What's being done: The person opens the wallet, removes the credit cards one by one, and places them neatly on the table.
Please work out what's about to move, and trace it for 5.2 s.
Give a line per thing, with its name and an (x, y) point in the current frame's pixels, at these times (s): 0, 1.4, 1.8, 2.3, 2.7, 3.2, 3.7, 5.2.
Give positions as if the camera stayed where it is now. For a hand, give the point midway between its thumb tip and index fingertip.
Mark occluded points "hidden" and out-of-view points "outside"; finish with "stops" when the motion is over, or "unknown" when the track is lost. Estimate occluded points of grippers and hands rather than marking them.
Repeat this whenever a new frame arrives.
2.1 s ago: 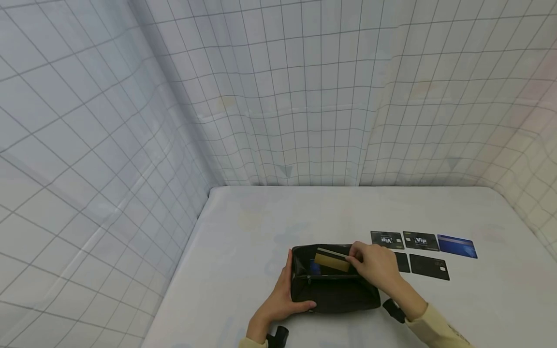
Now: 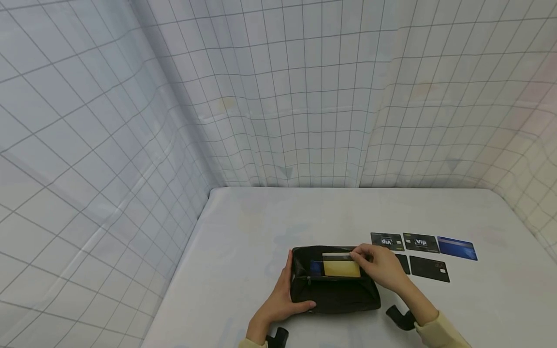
gold card with black stripe: (341, 265) (359, 259) (374, 252) (401, 247) (424, 247) (447, 252) (460, 264) (468, 273)
right hand: (341, 255) (360, 247) (376, 241) (405, 237) (430, 239) (453, 245) (468, 254) (479, 272)

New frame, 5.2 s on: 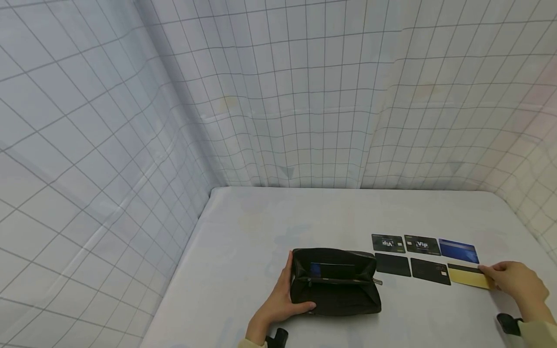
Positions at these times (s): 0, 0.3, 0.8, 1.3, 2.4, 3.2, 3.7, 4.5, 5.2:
right hand: (480, 275) (479, 275) (477, 275) (473, 266) (347, 270) (343, 270) (344, 271) (345, 267) (337, 269)

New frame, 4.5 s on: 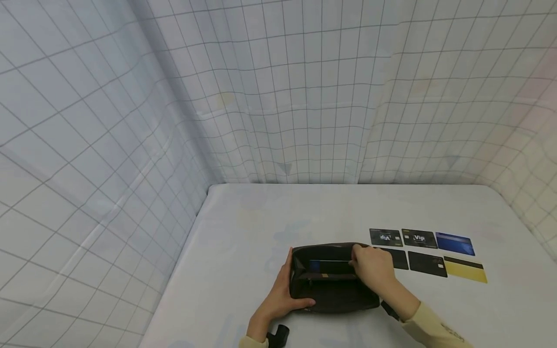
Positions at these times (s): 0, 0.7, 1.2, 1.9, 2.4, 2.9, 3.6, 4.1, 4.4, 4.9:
plain black card: (336, 267) (336, 266) (336, 268) (336, 266) (336, 264) (336, 265) (339, 261) (341, 258) (343, 257) (348, 257)
right hand: (343, 262) (336, 264) (337, 266) (336, 263) (337, 263) (337, 263) (337, 259) (337, 252) (339, 250) (343, 249)

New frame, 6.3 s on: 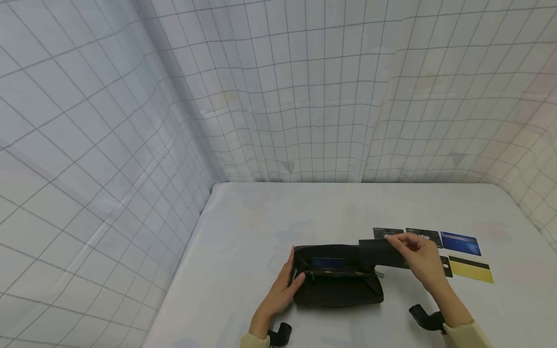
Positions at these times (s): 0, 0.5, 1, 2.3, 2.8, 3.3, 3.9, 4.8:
plain black card: (380, 252) (402, 255) (407, 273) (408, 288) stops
right hand: (380, 240) (403, 242) (402, 261) (407, 279) (407, 279) (406, 279) (408, 278) (353, 263)

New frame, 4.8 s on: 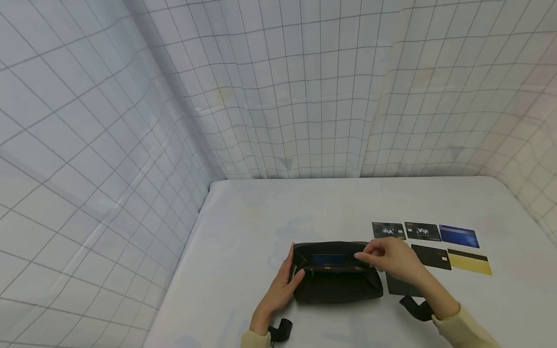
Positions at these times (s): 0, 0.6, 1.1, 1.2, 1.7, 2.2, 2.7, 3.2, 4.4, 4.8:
right hand: (351, 259) (335, 260) (329, 261) (330, 261) (329, 262) (328, 260) (326, 257) (326, 256) (327, 251) (329, 252)

